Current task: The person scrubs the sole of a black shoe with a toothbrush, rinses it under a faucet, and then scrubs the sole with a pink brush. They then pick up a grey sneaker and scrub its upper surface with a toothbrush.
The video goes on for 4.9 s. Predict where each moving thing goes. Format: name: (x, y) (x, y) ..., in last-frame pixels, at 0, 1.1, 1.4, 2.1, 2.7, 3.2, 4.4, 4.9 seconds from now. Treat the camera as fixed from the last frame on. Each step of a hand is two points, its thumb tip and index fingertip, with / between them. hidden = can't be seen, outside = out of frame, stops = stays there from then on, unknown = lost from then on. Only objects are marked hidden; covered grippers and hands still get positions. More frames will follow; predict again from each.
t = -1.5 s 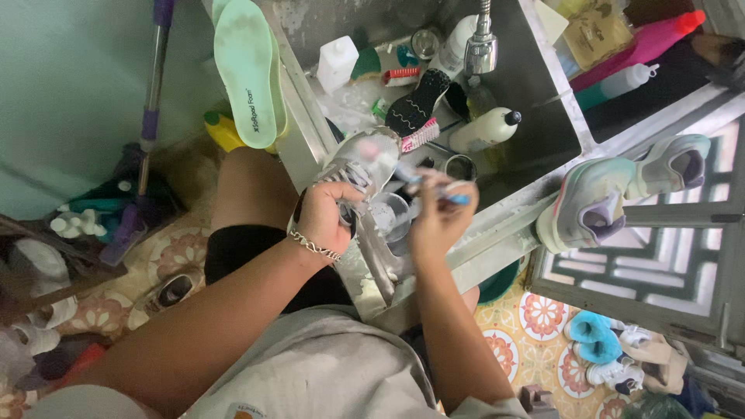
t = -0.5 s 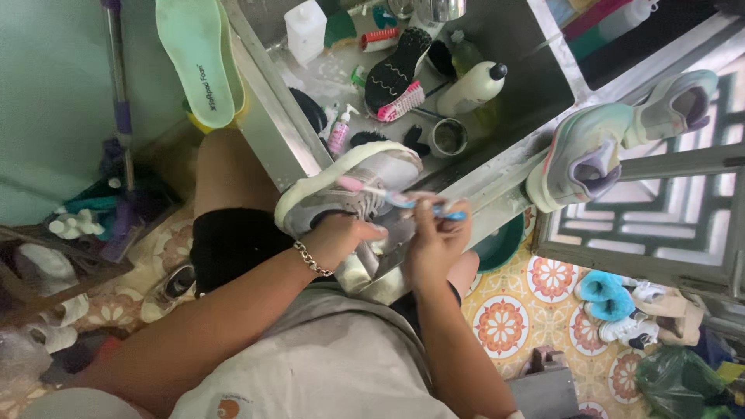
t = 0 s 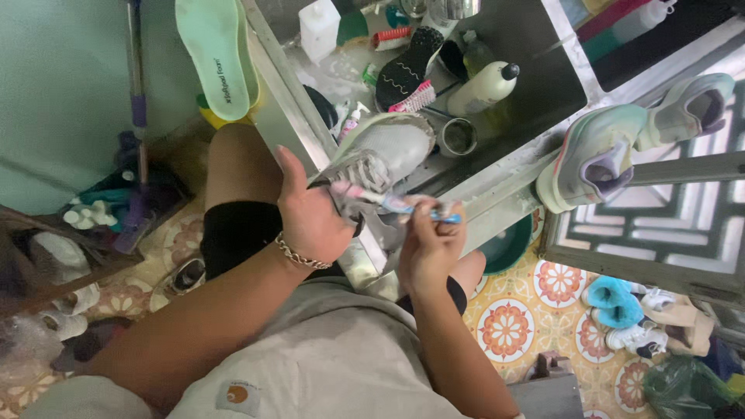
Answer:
pink and blue toothbrush: (397, 204) (416, 190) (431, 160) outside outside (394, 151) (370, 163) (409, 132)
grey sneaker with black sole: (375, 166) (357, 164) (337, 138) (334, 144) (329, 138) (324, 121) (333, 122) (329, 131)
left hand: (278, 149)/(372, 140) (281, 137)/(361, 136) (310, 172)/(329, 146) (339, 161)/(343, 148) (334, 163)/(335, 146) (312, 132)/(325, 122) (299, 121)/(321, 113) (291, 120)/(318, 113)
right hand: (430, 197)/(444, 211) (436, 189)/(453, 203) (450, 161)/(468, 178) outside outside (416, 159)/(423, 170) (401, 160)/(413, 171) (429, 141)/(436, 149)

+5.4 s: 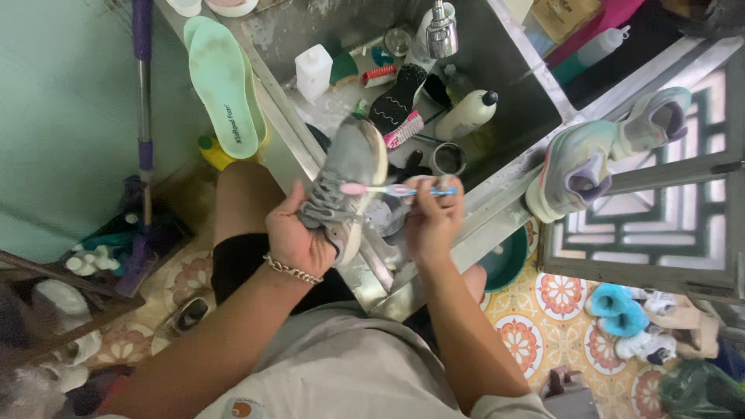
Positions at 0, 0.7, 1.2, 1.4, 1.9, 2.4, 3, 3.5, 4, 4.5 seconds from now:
pink and blue toothbrush: (398, 190) (397, 166) (376, 198) (362, 202) (384, 197) (388, 220) (383, 233) (381, 252) (415, 197) (401, 211)
grey sneaker with black sole: (346, 189) (324, 178) (331, 175) (334, 175) (331, 174) (330, 172) (330, 173) (337, 173) (361, 184) (372, 187)
left hand: (299, 177)/(332, 169) (271, 148)/(316, 141) (260, 147)/(309, 140) (256, 143)/(307, 142) (260, 146)/(310, 138) (256, 140)/(314, 131) (257, 144)/(303, 132) (268, 143)/(323, 135) (281, 167)/(359, 160) (297, 177)/(375, 173)
right hand: (427, 175)/(441, 186) (418, 166)/(431, 177) (395, 186)/(408, 194) (390, 188)/(404, 195) (404, 188)/(420, 196) (404, 207)/(426, 212) (396, 221)/(421, 223) (383, 248)/(412, 256) (431, 194)/(447, 205) (431, 201)/(447, 213)

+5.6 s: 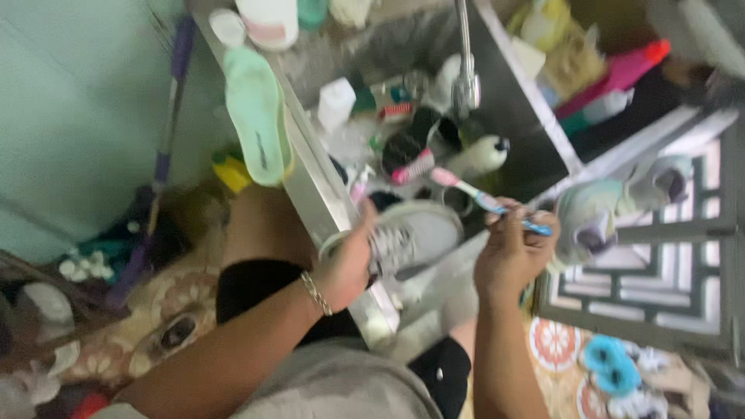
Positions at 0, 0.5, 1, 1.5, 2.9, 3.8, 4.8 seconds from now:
pink and blue toothbrush: (490, 203) outside (398, 78) (447, 186) (450, 261) (507, 271) (497, 274)
grey sneaker with black sole: (396, 239) (381, 246) (361, 220) (382, 215) (418, 275) (436, 266) (402, 262)
left hand: (363, 215)/(414, 208) (377, 259)/(367, 261) (347, 226)/(338, 210) (386, 230)/(377, 201) (411, 286)/(410, 250) (408, 288)/(439, 282) (399, 286)/(392, 254)
right hand: (513, 205)/(529, 216) outside outside (474, 185)/(483, 192) (486, 249)/(503, 269) (534, 272)/(550, 285) (531, 281)/(545, 299)

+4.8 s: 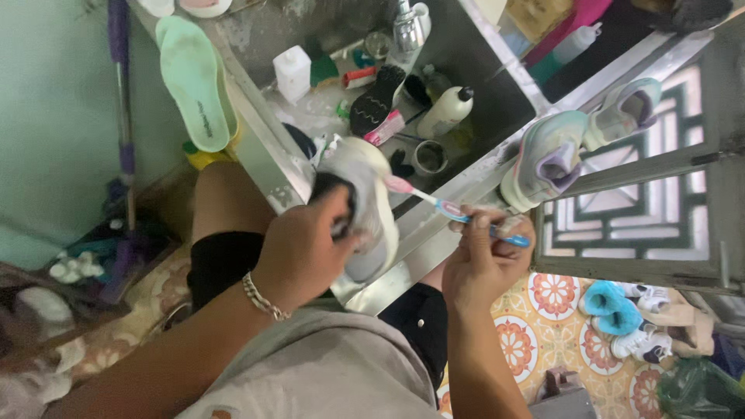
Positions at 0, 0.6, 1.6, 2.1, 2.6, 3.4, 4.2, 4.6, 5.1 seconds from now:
pink and blue toothbrush: (454, 212) (390, 256) (380, 237) (371, 255) (377, 251) (433, 204) (442, 200) (458, 196) (476, 265)
grey sneaker with black sole: (357, 212) (342, 229) (344, 223) (341, 220) (344, 216) (345, 62) (343, 77) stops
grey sneaker with black sole: (376, 101) (376, 101) (376, 101) (376, 101) (376, 101) (376, 101) (387, 116) (371, 147) (378, 209)
left hand: (356, 236)/(347, 205) (321, 233)/(305, 217) (332, 230)/(297, 210) (328, 233)/(292, 212) (321, 234)/(296, 201) (341, 77)/(332, 70) (383, 123)/(380, 122) (360, 166)/(358, 153) (357, 218)/(353, 190)
right hand: (487, 213)/(502, 230) (399, 274)/(403, 260) (384, 251)/(385, 257) (377, 262)/(380, 266) (384, 258)/(386, 261) (435, 215)/(437, 206) (441, 212)/(439, 211) (432, 194)/(428, 196) (429, 252)/(452, 268)

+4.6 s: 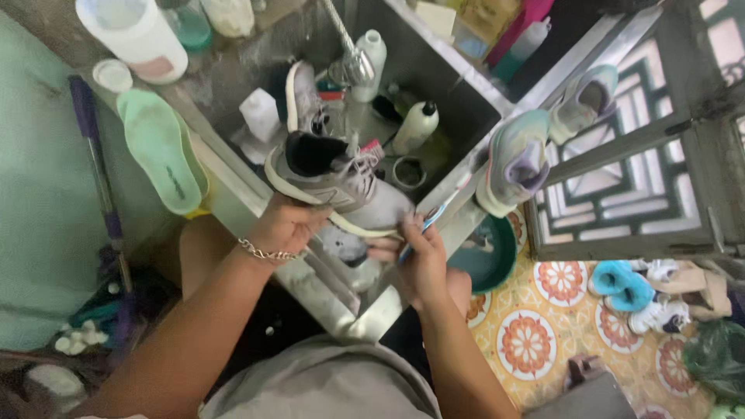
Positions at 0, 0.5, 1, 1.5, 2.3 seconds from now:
pink and blue toothbrush: (434, 216) (464, 282) (449, 257) (419, 274) (392, 268)
grey sneaker with black sole: (340, 186) (356, 246) (355, 278) (347, 255) (345, 247)
left hand: (332, 206)/(329, 194) (336, 260)/(328, 232) (357, 276)/(344, 269) (357, 253)/(339, 248) (348, 241)/(343, 233)
right hand: (409, 219)/(406, 221) (417, 276)/(441, 288) (399, 272)/(421, 279) (418, 283)/(425, 259) (402, 269)/(402, 279)

